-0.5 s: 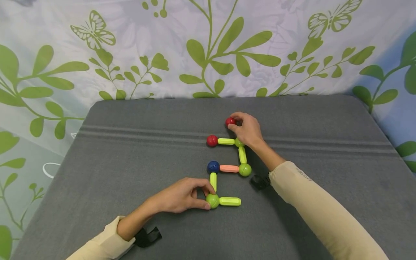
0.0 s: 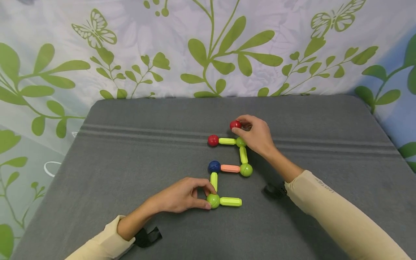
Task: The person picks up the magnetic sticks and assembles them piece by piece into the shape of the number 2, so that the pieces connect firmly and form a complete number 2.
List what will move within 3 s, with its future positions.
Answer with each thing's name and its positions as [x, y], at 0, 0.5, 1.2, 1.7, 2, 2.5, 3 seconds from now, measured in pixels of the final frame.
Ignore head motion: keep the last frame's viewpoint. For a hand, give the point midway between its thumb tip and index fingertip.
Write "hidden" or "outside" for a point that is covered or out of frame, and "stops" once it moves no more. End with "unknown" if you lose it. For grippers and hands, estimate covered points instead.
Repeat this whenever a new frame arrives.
red magnetic ball: [235, 126] [236, 140] [238, 170] [243, 186] [247, 193] [249, 203] [248, 204]
right hand: [237, 125] [238, 141] [240, 172] [246, 188] [248, 196] [251, 206] [250, 207]

